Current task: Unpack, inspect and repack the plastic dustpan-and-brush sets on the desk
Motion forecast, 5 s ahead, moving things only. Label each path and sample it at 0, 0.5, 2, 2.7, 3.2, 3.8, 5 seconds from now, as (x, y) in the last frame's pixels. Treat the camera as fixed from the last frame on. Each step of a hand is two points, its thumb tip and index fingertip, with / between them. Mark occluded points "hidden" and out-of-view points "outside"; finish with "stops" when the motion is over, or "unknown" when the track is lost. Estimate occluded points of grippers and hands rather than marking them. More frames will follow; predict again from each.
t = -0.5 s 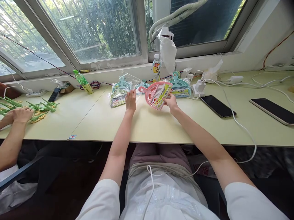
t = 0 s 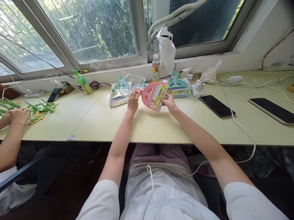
clear plastic packaging bag: (133, 84) (137, 86) (144, 85) (146, 88) (148, 88) (149, 89) (149, 91)
left hand: (135, 99)/(141, 90) (136, 99)/(143, 92) (146, 94)/(146, 92) (154, 101)/(154, 97) (154, 102)/(153, 96) stops
right hand: (158, 99)/(161, 96) (162, 100)/(164, 96) (160, 96)/(163, 93) (160, 97)/(164, 94) (162, 93)/(165, 90) (162, 96)/(165, 91) (159, 96)/(160, 93)

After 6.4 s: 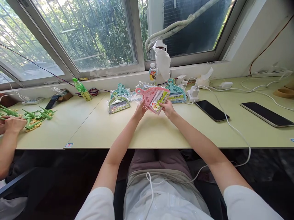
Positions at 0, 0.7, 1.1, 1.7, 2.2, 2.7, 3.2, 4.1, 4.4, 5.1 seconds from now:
clear plastic packaging bag: (150, 96) (151, 95) (152, 96) (157, 94) (152, 98) (153, 99) (153, 99) (154, 95) (153, 96) (156, 95)
left hand: (147, 99)/(150, 97) (149, 101)/(155, 103) (151, 104)/(155, 106) (151, 107)/(153, 117) (150, 105)/(147, 105) (150, 107)/(152, 105) (151, 109)/(153, 108) (143, 99)/(133, 99) (148, 101)/(147, 100) (155, 103)/(155, 100)

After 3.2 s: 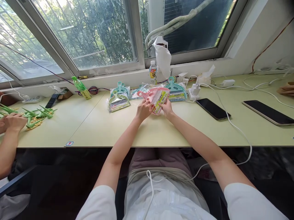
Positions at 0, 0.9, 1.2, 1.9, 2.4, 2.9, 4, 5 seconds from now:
pink dustpan-and-brush set: (156, 99) (156, 95) (154, 96) (157, 94) (157, 93) (156, 95) (147, 97) (153, 99)
clear plastic packaging bag: (153, 97) (155, 93) (153, 94) (156, 93) (157, 92) (156, 95) (147, 97) (153, 99)
left hand: (152, 107)/(154, 106) (143, 97)/(133, 97) (148, 99)/(148, 98) (155, 101)/(155, 98) (157, 103)/(157, 100) (156, 105)/(157, 101) (140, 103)/(141, 100) (147, 109)/(148, 108)
right hand: (157, 102)/(161, 98) (159, 99)/(164, 96) (158, 100)/(162, 96) (160, 100)/(164, 95) (160, 100)/(164, 95) (160, 101)/(163, 97) (166, 97)/(163, 94) (166, 94)/(163, 92)

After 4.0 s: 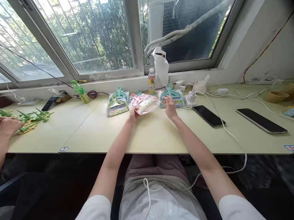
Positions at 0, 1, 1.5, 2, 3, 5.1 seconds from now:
pink dustpan-and-brush set: (145, 103) (151, 105) (151, 106) (152, 104) (170, 103) (170, 99)
clear plastic packaging bag: (145, 103) (151, 105) (151, 106) (152, 104) (170, 103) (170, 99)
left hand: (139, 109)/(139, 105) (146, 115)/(147, 113) (146, 116)/(147, 110) (148, 112)/(147, 107) (164, 113)/(162, 106) unknown
right hand: (164, 104)/(161, 100) (164, 101)/(161, 99) (161, 105)/(162, 97) (162, 103)/(161, 99) (178, 112)/(179, 106) (179, 106)/(179, 97)

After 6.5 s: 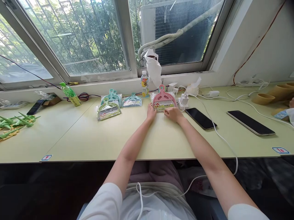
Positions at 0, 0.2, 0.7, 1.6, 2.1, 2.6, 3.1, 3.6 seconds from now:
pink dustpan-and-brush set: (164, 101) (163, 101) (163, 101) (162, 95) (163, 95) stops
clear plastic packaging bag: (164, 101) (163, 101) (163, 101) (162, 95) (163, 95) stops
left hand: (155, 110)/(152, 102) (155, 111)/(153, 102) (157, 108)/(152, 100) (158, 106)/(156, 103) (161, 106)/(156, 100) (162, 109)/(158, 102) (162, 114)/(163, 112) (162, 113)/(161, 107)
right hand: (165, 110)/(165, 112) (164, 112)/(162, 112) (165, 113)/(161, 108) (164, 107)/(162, 102) (165, 106)/(162, 102) (167, 103)/(165, 103) (167, 104)/(164, 101) (163, 105)/(162, 105)

